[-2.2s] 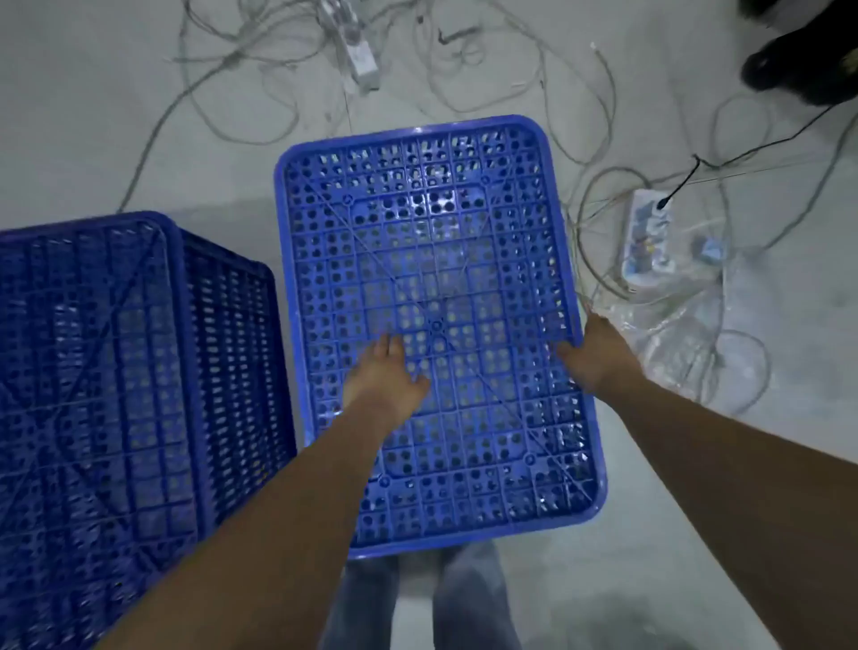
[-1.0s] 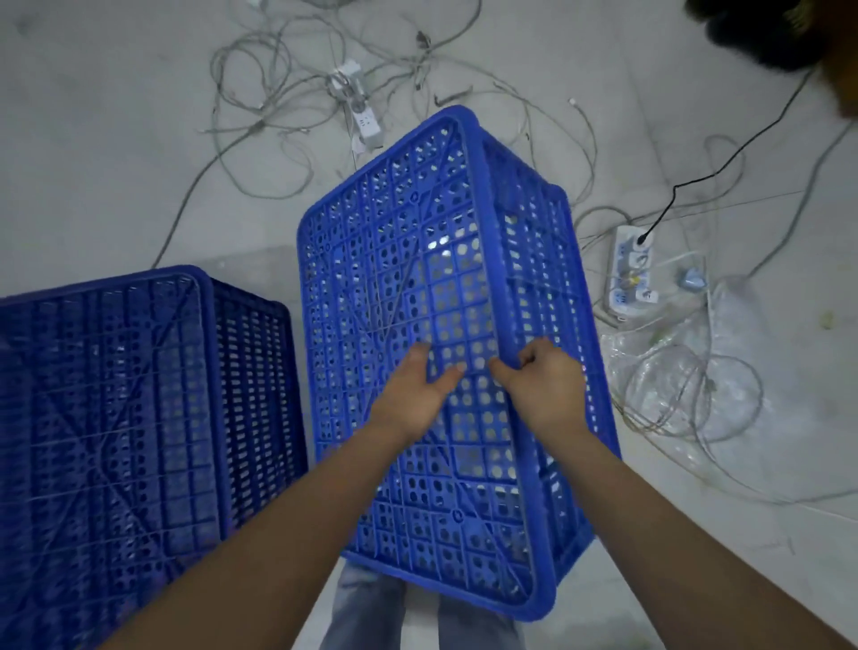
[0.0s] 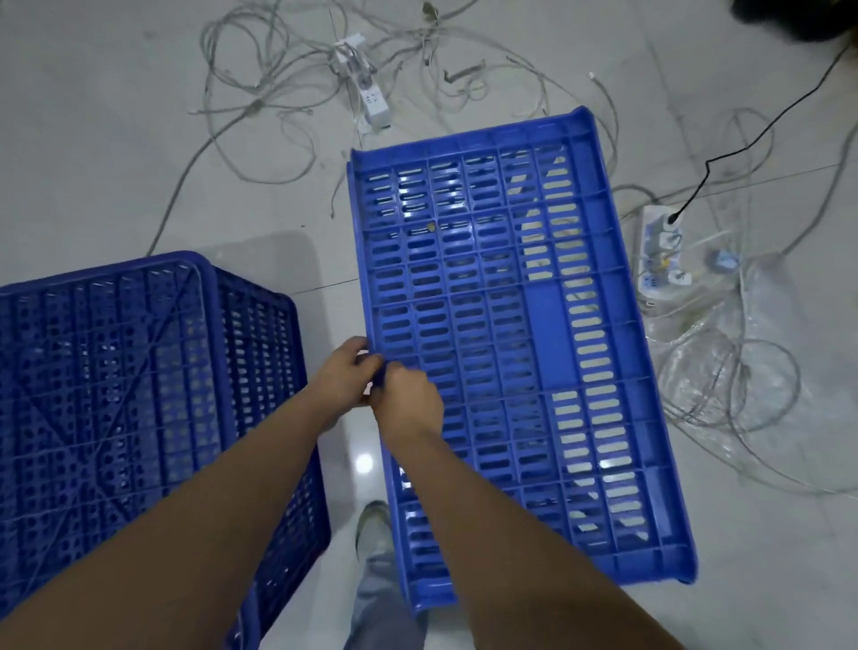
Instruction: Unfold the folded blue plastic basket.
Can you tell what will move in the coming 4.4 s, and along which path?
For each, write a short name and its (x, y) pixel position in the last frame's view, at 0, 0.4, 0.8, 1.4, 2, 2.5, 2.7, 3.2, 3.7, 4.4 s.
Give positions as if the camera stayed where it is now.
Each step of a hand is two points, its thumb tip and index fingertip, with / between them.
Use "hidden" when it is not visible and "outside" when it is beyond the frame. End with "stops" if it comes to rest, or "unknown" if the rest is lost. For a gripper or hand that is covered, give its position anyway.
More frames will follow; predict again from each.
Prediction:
blue perforated plastic basket: (509, 362) (496, 363) (513, 364) (496, 365) (488, 353) (484, 352) (494, 350) (494, 349) (493, 357) (457, 386)
left hand: (380, 358)/(387, 358) (381, 378)/(388, 364) (377, 386)/(369, 333) (369, 391)/(337, 348) (408, 318)/(379, 338) (375, 343)/(373, 358) (371, 386)/(371, 388) (360, 381)/(376, 370) (367, 470)/(377, 435) (462, 526)/(458, 517)
right hand: (390, 383)/(391, 382) (511, 316)/(517, 304) (615, 340)/(617, 369) (596, 321)/(595, 360) (439, 394)/(445, 394) (360, 404)/(378, 391) (368, 451)/(386, 429) (396, 456)/(406, 426) (454, 487)/(446, 458) (550, 519)/(519, 495)

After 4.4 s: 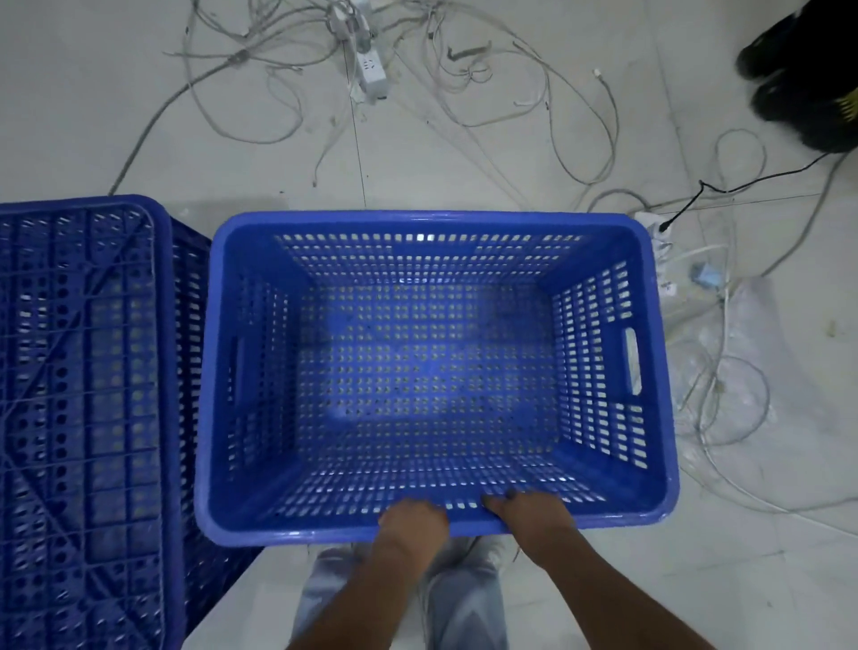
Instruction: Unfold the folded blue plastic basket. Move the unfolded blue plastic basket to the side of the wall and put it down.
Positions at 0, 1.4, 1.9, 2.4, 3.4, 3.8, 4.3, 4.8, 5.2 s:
blue perforated plastic basket: (432, 373) (422, 375) (421, 378) (433, 416) hidden hidden hidden hidden hidden
left hand: (423, 520)/(419, 511) (229, 393)/(178, 375) (229, 393)/(195, 391) (98, 347)/(73, 378) unknown
right hand: (517, 519)/(486, 491) (613, 376)/(639, 351) (605, 361)/(632, 359) (776, 358)/(803, 365) unknown

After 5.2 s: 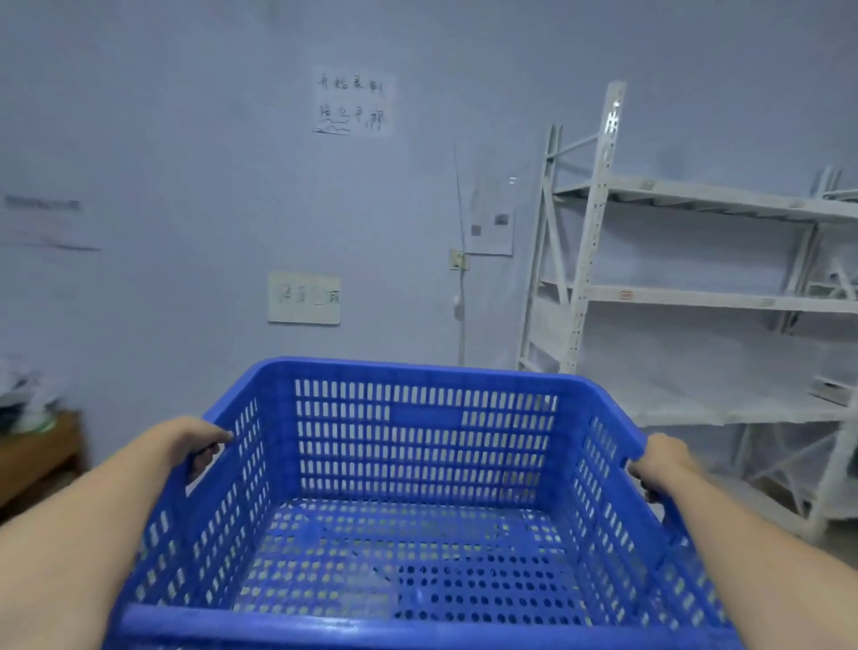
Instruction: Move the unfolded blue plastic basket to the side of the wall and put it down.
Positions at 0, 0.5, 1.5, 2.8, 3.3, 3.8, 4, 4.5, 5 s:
blue perforated plastic basket: (418, 516) (273, 439) (293, 368) (287, 424) (288, 505) (290, 528) (291, 531) (292, 523) (294, 519)
left hand: (225, 442)/(208, 452) (112, 409)/(96, 418) (187, 371)/(183, 370) (205, 431)/(198, 439) unknown
right hand: (650, 470)/(642, 474) (471, 411)/(471, 414) (407, 367)/(408, 369) (371, 433)/(376, 433) (362, 491)/(374, 490) (365, 532)/(375, 533) (364, 534)/(373, 533) (363, 527)/(369, 527) (359, 519)/(367, 521)

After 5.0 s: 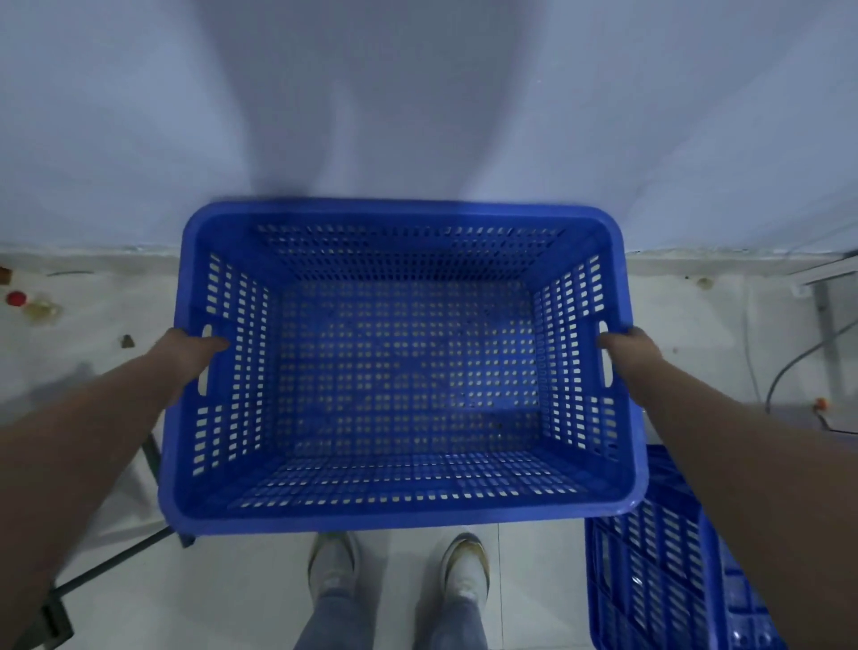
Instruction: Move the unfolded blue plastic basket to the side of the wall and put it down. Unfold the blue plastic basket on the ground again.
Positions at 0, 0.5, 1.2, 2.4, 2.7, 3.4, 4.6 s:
blue perforated plastic basket: (406, 366) (460, 470) hidden hidden hidden hidden hidden
left hand: (230, 342)/(201, 342) (384, 139)/(362, 48) unknown
right hand: (598, 337)/(610, 329) (855, 275)/outside unknown

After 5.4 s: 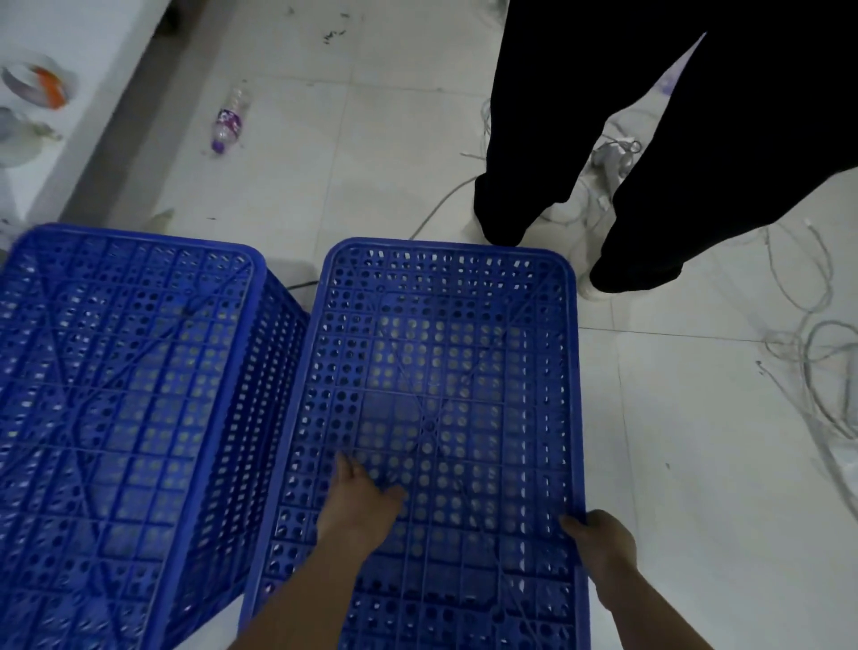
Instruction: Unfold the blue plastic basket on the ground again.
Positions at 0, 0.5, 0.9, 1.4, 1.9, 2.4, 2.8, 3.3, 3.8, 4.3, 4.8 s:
dark blue perforated plastic basket: (429, 442) (467, 460) (545, 556) (439, 488) (391, 449) (435, 437) (473, 448) (481, 484) (496, 477) (458, 423) (449, 400)
left hand: (399, 483)/(355, 459) (471, 469)/(431, 447) (520, 449)/(472, 423) (343, 454)/(346, 456) (313, 442)/(306, 425) (373, 448)/(337, 392) (370, 454)/(333, 391) (394, 426)/(367, 393) (436, 416)/(418, 411) (358, 394)/(356, 389) (359, 412)/(395, 383)
right hand: (564, 516)/(575, 541) (605, 503)/(636, 538) (484, 518)/(508, 545) (341, 505)/(351, 499) (498, 442)/(499, 425) (549, 441)/(567, 457) (548, 444)/(540, 464) (542, 438)/(546, 467) (412, 479)/(428, 498) (341, 460)/(360, 447) (342, 487)/(379, 446)

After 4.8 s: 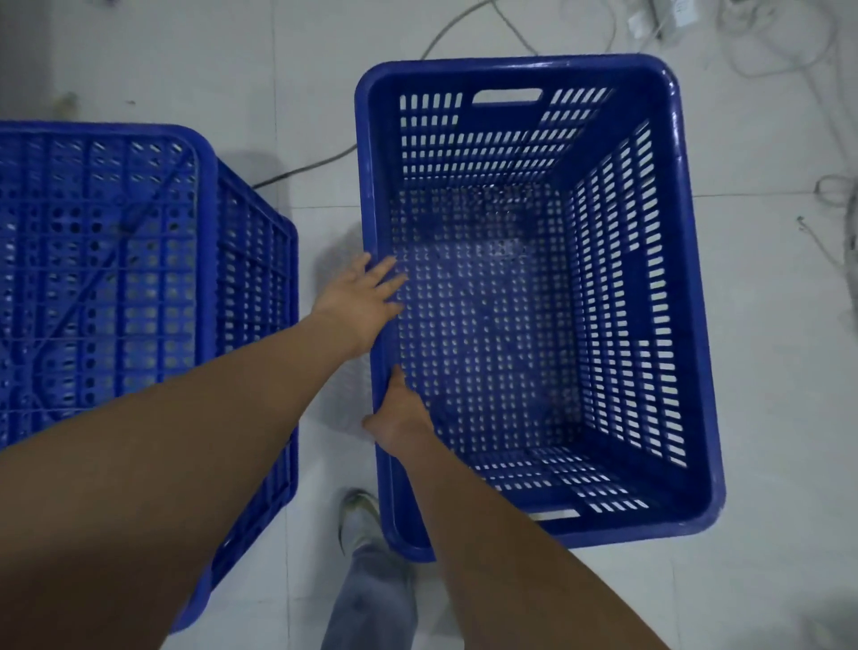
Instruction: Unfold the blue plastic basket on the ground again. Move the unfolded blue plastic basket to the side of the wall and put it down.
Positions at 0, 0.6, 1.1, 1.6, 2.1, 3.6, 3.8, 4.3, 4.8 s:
dark blue perforated plastic basket: (523, 311) (533, 320) (534, 316) (506, 339) (474, 375) (556, 433) (798, 449) hidden hidden
left hand: (373, 328)/(409, 289) (395, 370)/(410, 328) (421, 413)/(424, 369) (448, 477)/(439, 459) (447, 539)/(438, 515) (171, 330)/(150, 357) unknown
right hand: (369, 412)/(401, 362) (416, 462)/(432, 403) (507, 501)/(488, 434) (584, 515)/(533, 467) (594, 529)/(554, 491) outside outside unknown

